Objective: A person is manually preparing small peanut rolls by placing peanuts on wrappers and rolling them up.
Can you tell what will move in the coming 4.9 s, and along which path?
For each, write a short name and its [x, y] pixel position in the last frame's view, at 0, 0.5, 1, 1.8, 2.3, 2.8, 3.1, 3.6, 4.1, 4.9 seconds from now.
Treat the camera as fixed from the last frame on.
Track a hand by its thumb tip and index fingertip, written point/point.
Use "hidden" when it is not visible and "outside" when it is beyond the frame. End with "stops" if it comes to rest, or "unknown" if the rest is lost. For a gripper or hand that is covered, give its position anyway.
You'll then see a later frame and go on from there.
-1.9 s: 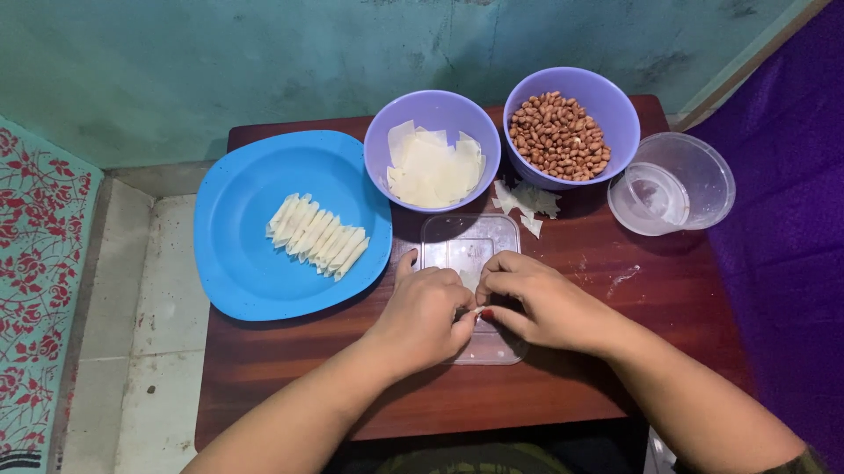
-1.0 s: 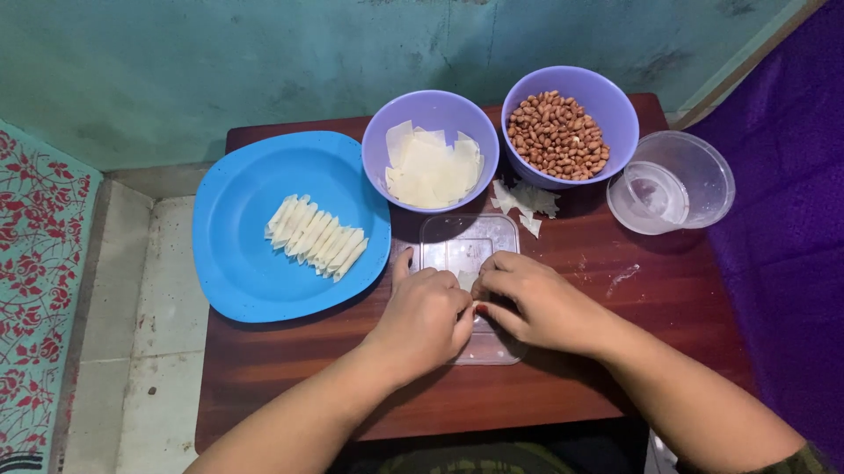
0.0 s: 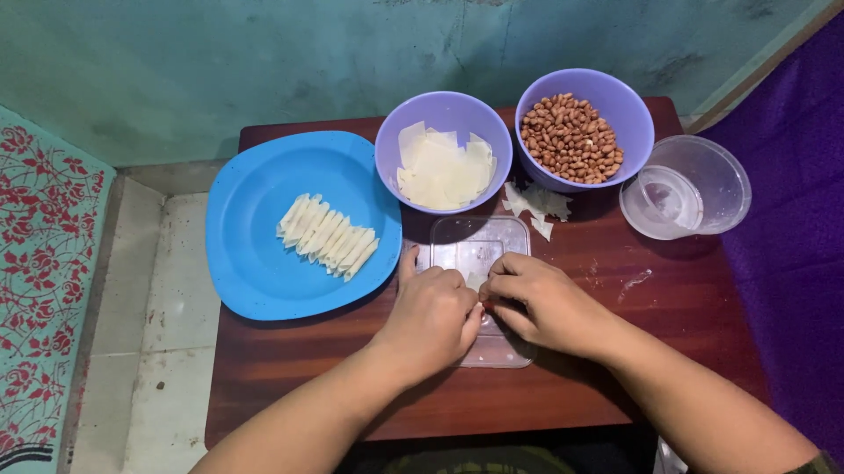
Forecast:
pale wrapper peanut roll: [476, 286] [476, 285] [482, 291] [488, 297] [483, 295] [484, 293] [488, 296] stops
right hand: [497, 311]/[489, 300] [496, 307]/[490, 298] [507, 289]/[483, 284] [517, 285]/[496, 294] [491, 304]/[496, 297] [490, 302]/[496, 297] [511, 291]/[500, 291] [707, 189]/[677, 173] [673, 174]/[678, 202] [538, 303]/[501, 282]

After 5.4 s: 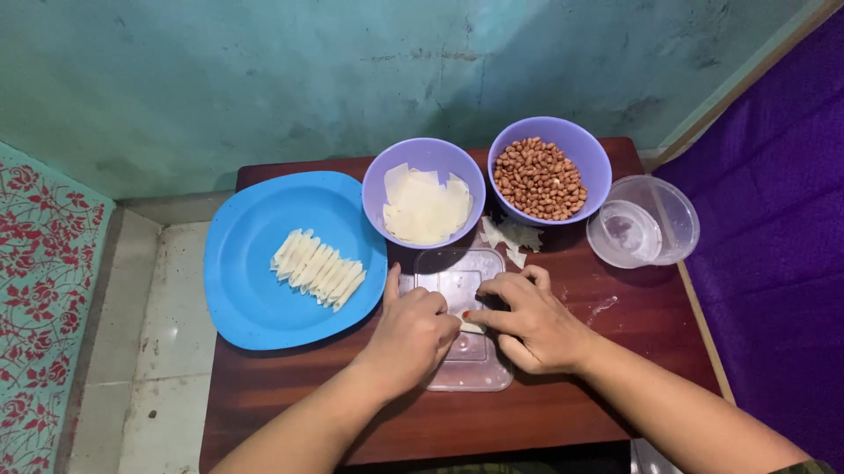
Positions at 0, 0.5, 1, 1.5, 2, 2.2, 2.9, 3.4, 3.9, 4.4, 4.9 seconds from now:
left hand: [453, 334]/[447, 334] [453, 334]/[448, 334] [451, 335]/[446, 336] [456, 328]/[452, 327] [459, 326]/[452, 326] [460, 326]/[455, 325] [461, 323]/[458, 316] stops
right hand: [507, 338]/[471, 317] [502, 337]/[463, 313] [506, 336]/[472, 310] [500, 332]/[489, 313] [476, 333]/[477, 326] [473, 330]/[475, 324] [473, 326]/[476, 320] [471, 325]/[475, 317] [469, 320]/[473, 318] [469, 320]/[474, 316] [475, 315]/[472, 308]

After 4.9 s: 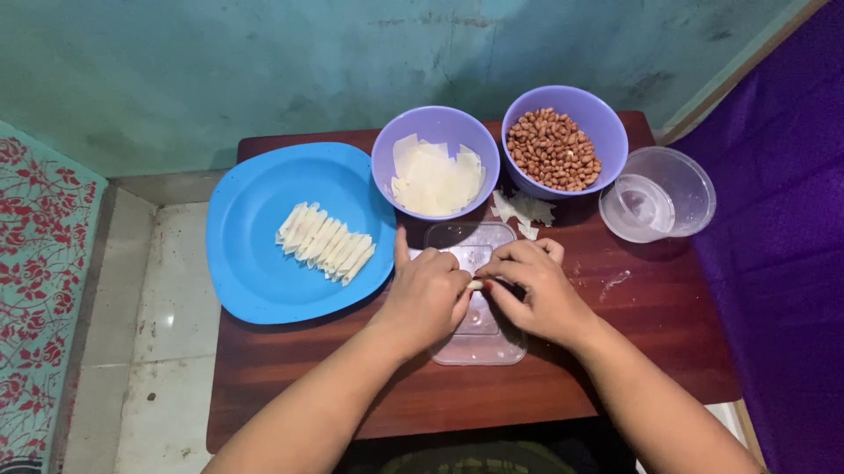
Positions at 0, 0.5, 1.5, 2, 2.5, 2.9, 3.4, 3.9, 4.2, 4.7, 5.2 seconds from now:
pale wrapper peanut roll: [475, 284] [498, 269] [495, 246] [499, 258] [504, 270] [501, 266] [502, 275] [506, 262] [504, 262] [503, 259] [502, 254]
left hand: [467, 288]/[464, 282] [472, 287]/[482, 284] [485, 263]/[494, 248] [500, 282]/[505, 256] [496, 282]/[502, 274] [492, 274]/[496, 272] [489, 282]/[497, 281] [497, 274]/[487, 263] [494, 273]/[487, 252] [493, 267]/[486, 249] [493, 264]/[492, 249]
right hand: [485, 284]/[482, 278] [539, 255]/[519, 216] [501, 259]/[491, 249] [506, 272]/[500, 236] [506, 281]/[479, 256] [503, 277]/[483, 256] [507, 291]/[501, 262] [494, 278]/[492, 264] [493, 284]/[489, 270] [489, 282]/[484, 267] [491, 275]/[489, 264]

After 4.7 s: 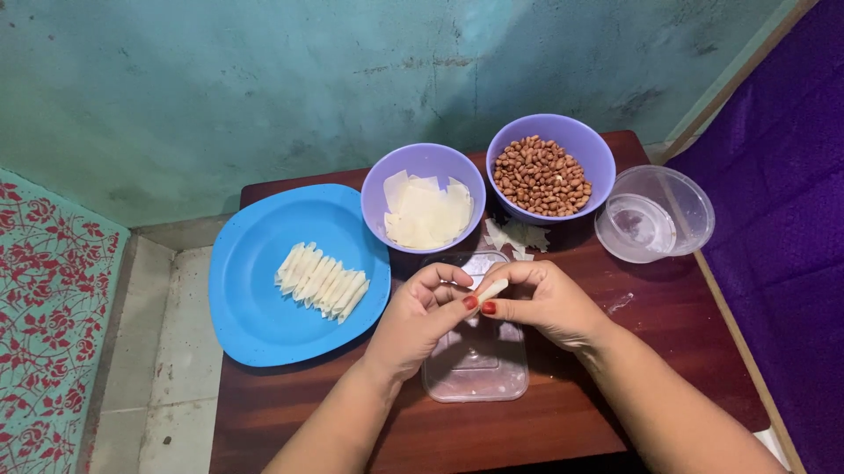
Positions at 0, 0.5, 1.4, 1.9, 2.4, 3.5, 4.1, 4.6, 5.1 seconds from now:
pale wrapper peanut roll: [488, 292] [487, 287] [490, 300] [491, 302] [478, 304] [320, 277] hidden hidden hidden
left hand: [478, 301]/[472, 282] [478, 298]/[477, 282] [474, 316]/[476, 305] [477, 321]/[475, 304] [464, 323]/[467, 297] [316, 290]/[323, 271] [320, 288]/[332, 284] stops
right hand: [475, 316]/[471, 301] [476, 310]/[474, 298] [482, 316]/[482, 304] [481, 318]/[480, 310] [475, 314]/[473, 310] [460, 330]/[449, 311] stops

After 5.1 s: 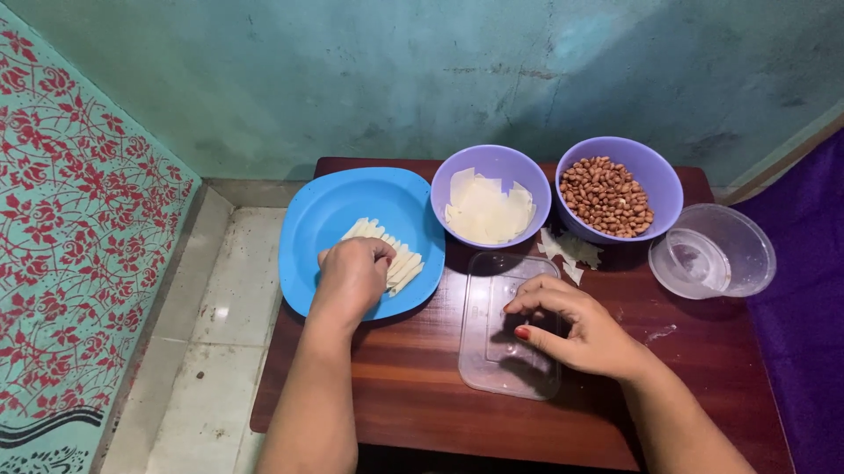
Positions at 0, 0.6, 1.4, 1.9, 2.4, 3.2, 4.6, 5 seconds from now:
thin pale wrapper sheet: hidden hidden hidden hidden hidden [479, 216] [493, 222] [497, 216]
left hand: [384, 262]/[393, 264] [385, 247]/[391, 243] [496, 197]/[493, 198] [478, 204]/[474, 206] [501, 195]/[491, 190] [486, 233]/[506, 206] [486, 180]/[485, 182] [481, 177]/[482, 174]
right hand: [515, 329]/[507, 311] [518, 323]/[515, 324] [519, 326]/[522, 330] [524, 326]/[526, 329] [523, 324]/[525, 327] [538, 308]/[537, 290] [535, 229]/[527, 207] [546, 244]/[525, 234]

